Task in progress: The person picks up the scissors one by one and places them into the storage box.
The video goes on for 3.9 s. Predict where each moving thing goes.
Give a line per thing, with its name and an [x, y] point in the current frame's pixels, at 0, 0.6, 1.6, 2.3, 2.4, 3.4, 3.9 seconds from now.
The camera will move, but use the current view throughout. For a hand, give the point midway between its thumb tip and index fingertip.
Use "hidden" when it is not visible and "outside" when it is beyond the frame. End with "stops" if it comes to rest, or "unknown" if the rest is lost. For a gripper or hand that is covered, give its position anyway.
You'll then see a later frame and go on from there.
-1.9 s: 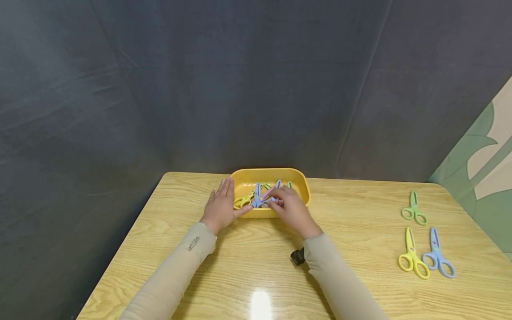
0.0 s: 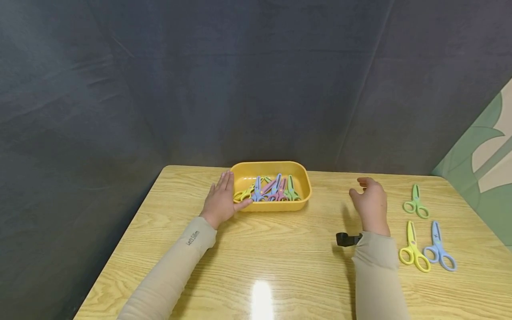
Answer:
right hand: [362, 184] [393, 200] unknown

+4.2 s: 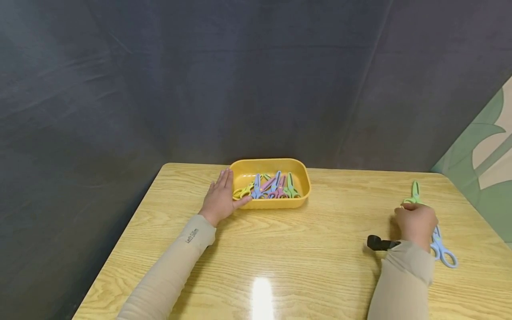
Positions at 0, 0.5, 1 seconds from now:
yellow plastic scissors: hidden [401, 228] [389, 221]

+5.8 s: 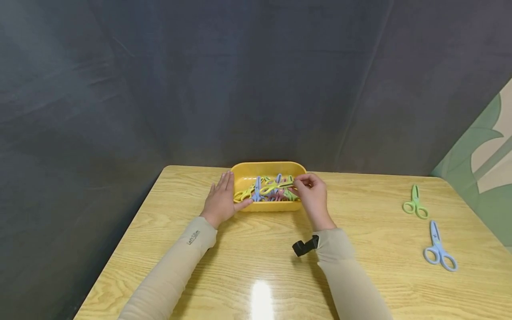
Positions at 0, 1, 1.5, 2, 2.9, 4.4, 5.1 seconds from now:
yellow plastic scissors: [275, 186] [262, 184] [259, 183] [254, 184] stops
right hand: [300, 180] [284, 177] [280, 178] [275, 184] stops

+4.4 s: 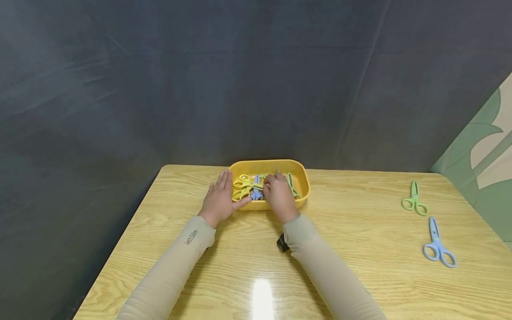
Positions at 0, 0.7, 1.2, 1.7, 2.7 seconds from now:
right hand: [271, 185] [271, 183] [280, 187] [300, 189] [360, 189]

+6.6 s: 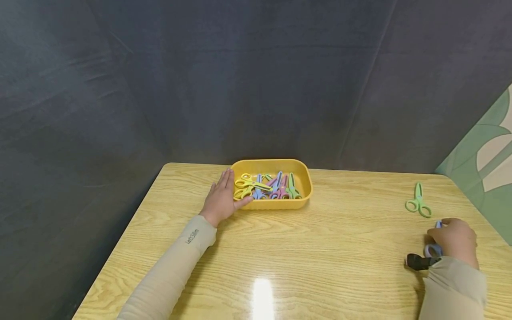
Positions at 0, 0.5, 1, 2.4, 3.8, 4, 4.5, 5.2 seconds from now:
blue plastic scissors: [437, 242] [435, 240] [432, 236] [414, 215] [378, 196] [373, 195] [363, 184] [345, 172]
right hand: [445, 227] [444, 223] [445, 218] [429, 195] [403, 181] [397, 181] [388, 171] [369, 158]

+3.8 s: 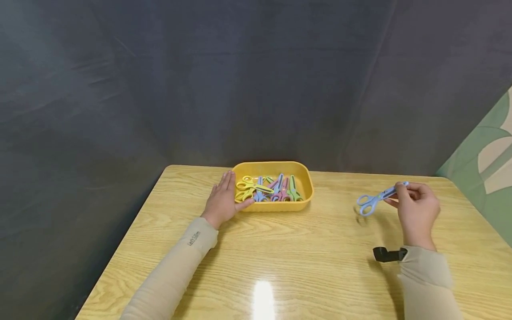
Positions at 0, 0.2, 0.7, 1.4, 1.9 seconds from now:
blue plastic scissors: [378, 198] [374, 197] [364, 187] [346, 176] hidden
right hand: [403, 184] [397, 183] [389, 174] [370, 161] unknown

